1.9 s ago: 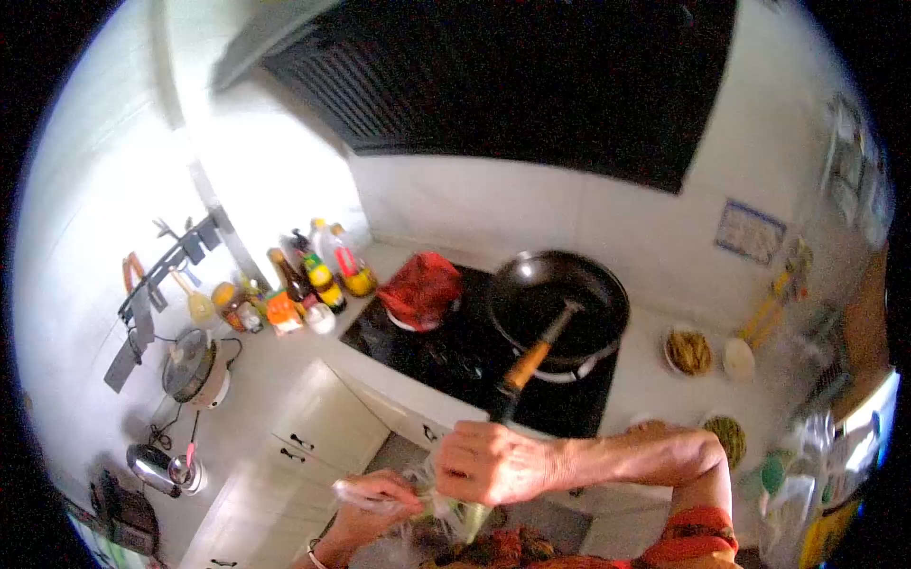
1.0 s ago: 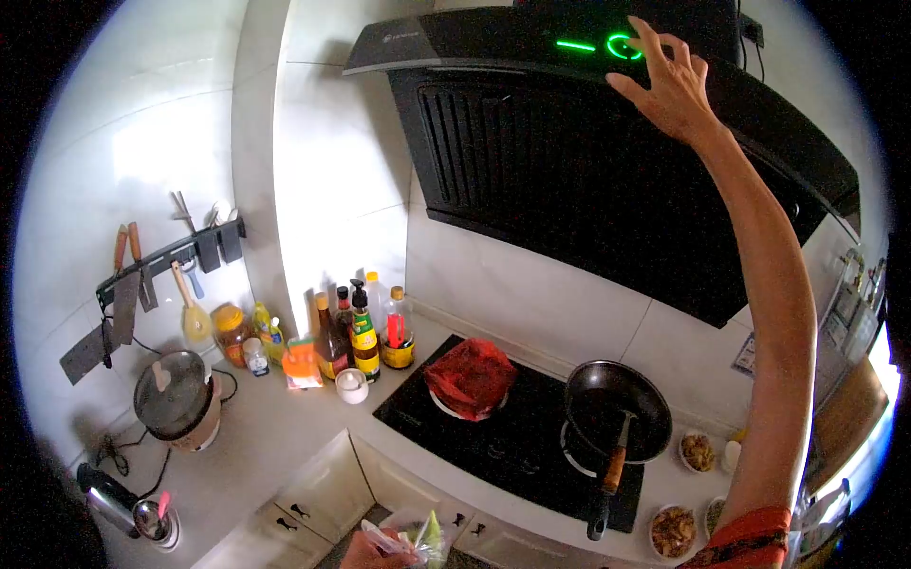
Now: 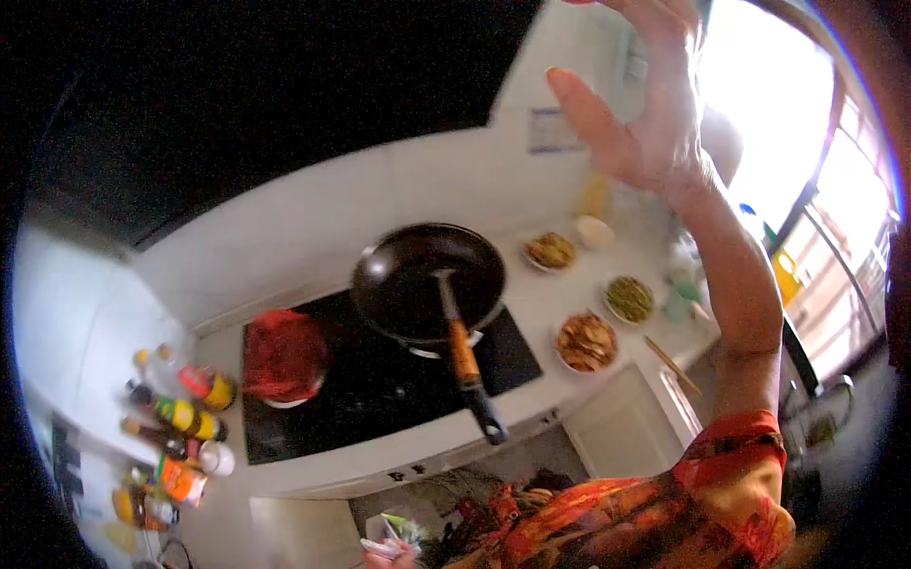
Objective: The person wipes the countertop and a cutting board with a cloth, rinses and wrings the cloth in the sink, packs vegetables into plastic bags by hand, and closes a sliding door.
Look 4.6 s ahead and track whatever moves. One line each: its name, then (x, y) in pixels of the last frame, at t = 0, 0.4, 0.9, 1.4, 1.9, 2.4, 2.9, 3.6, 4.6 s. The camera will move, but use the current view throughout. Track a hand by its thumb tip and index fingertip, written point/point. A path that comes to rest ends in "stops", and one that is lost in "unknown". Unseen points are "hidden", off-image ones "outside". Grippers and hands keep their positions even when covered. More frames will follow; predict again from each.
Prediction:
clear plastic bag of green stalk vegetables: (403, 535) (457, 509) (489, 497) (521, 483) (551, 468) (675, 561) outside hidden hidden
translucent plastic bag with cabbage: hidden (682, 264) (682, 264) (689, 245) (743, 252) (717, 492) outside outside hidden
left hand: (418, 551)/(415, 551) (469, 510)/(464, 503) (547, 463)/(540, 457) (555, 469)/(548, 463) (556, 482)/(551, 490) (681, 545)/(684, 534) outside unknown
right hand: (572, 70)/outside (694, 213)/(695, 194) (692, 258)/(690, 225) (701, 231)/(699, 232) (770, 250)/(770, 238) (763, 499)/(764, 490) outside unknown

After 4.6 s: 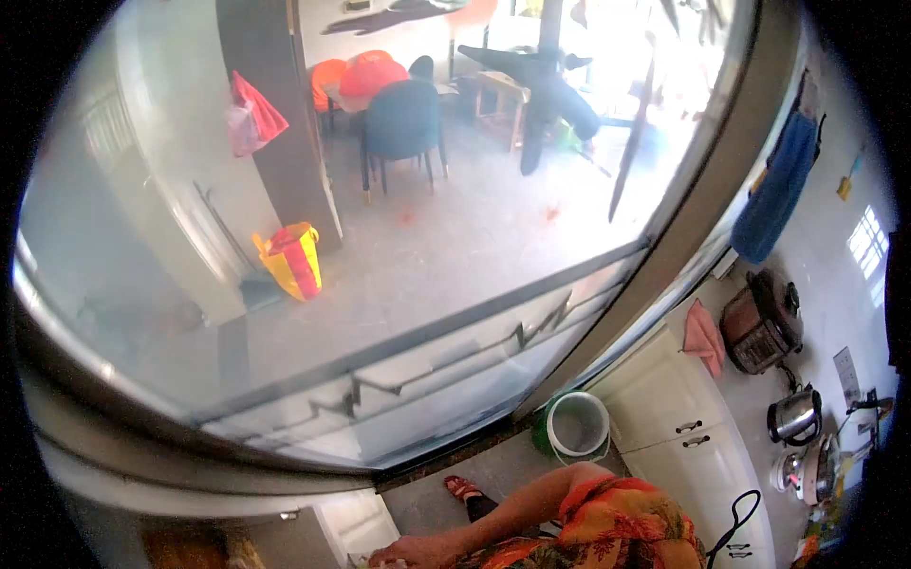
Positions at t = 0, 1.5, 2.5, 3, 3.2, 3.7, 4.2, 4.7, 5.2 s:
sliding glass door with zigzag pattern: (427, 306) (427, 306) (408, 313) (388, 328) (394, 310) (441, 333) (452, 382) (452, 382) hidden
left hand: (429, 510)/(413, 494) outside outside outside outside outside outside outside outside
right hand: outside/(379, 563) (300, 525)/(249, 507) (275, 498)/(231, 477) (277, 496)/(253, 477) (311, 491)/(273, 468) (387, 477)/(347, 444) outside/(240, 554) outside/(219, 549) outside/(235, 562)

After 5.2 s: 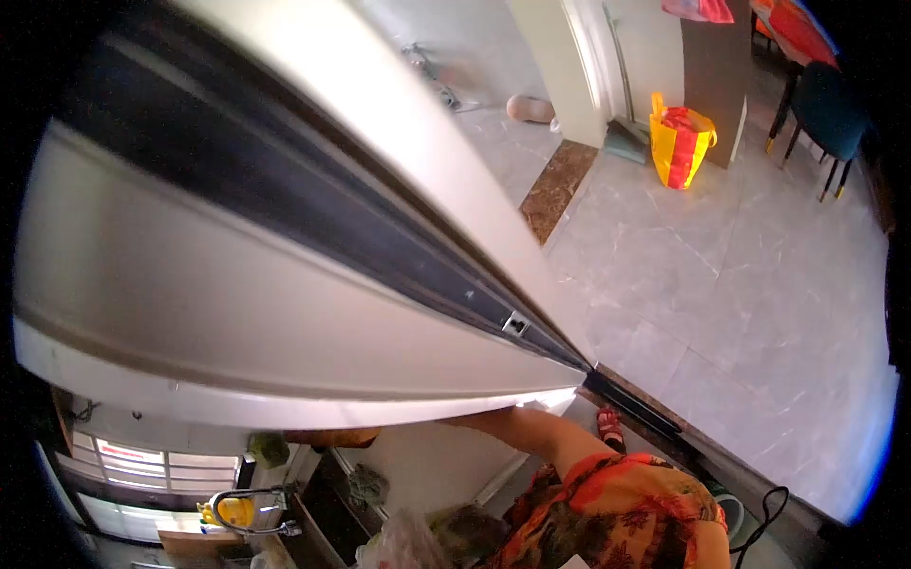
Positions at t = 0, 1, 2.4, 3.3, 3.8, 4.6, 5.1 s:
clear plastic bag of green stalk vegetables: (467, 533) (482, 515) hidden hidden hidden (355, 482) (354, 486)
translucent plastic bag with cabbage: (401, 545) (412, 524) outside outside (337, 563) (389, 434) (372, 450)
small clear bag of pale yellow pieces: hidden hidden (375, 519) (400, 477) (406, 465) stops
left hand: (393, 522)/(385, 510) (406, 518)/(390, 509) outside outside (342, 559)/(346, 550) (341, 478)/(340, 490) (343, 505)/(313, 504)
right hand: (425, 409)/(421, 383) (424, 425)/(416, 407) (346, 528)/(340, 526) (386, 496)/(378, 496) outside/(308, 547) (408, 449)/(379, 413) (396, 463)/(357, 432)

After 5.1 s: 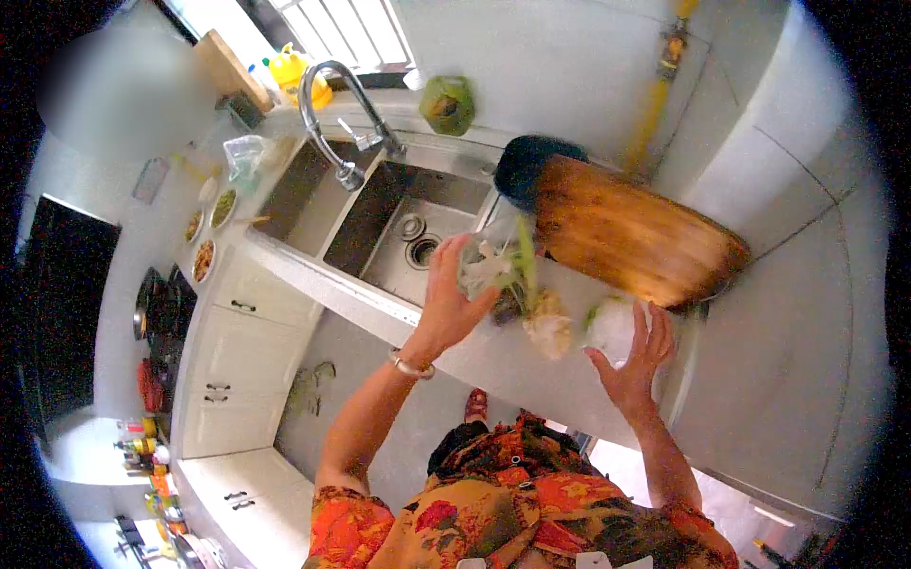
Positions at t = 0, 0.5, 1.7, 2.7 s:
clear plastic bag of green stalk vegetables: (505, 277) (476, 277) hidden hidden
translucent plastic bag with cabbage: (613, 327) (582, 349) hidden hidden
left hand: (492, 291)/(464, 239) (419, 474)/(424, 454) (313, 454)/(310, 451) (232, 410)/(234, 412)
right hand: (592, 352)/(636, 304) (449, 458)/(430, 439) (310, 427)/(323, 429) (246, 390)/(259, 397)

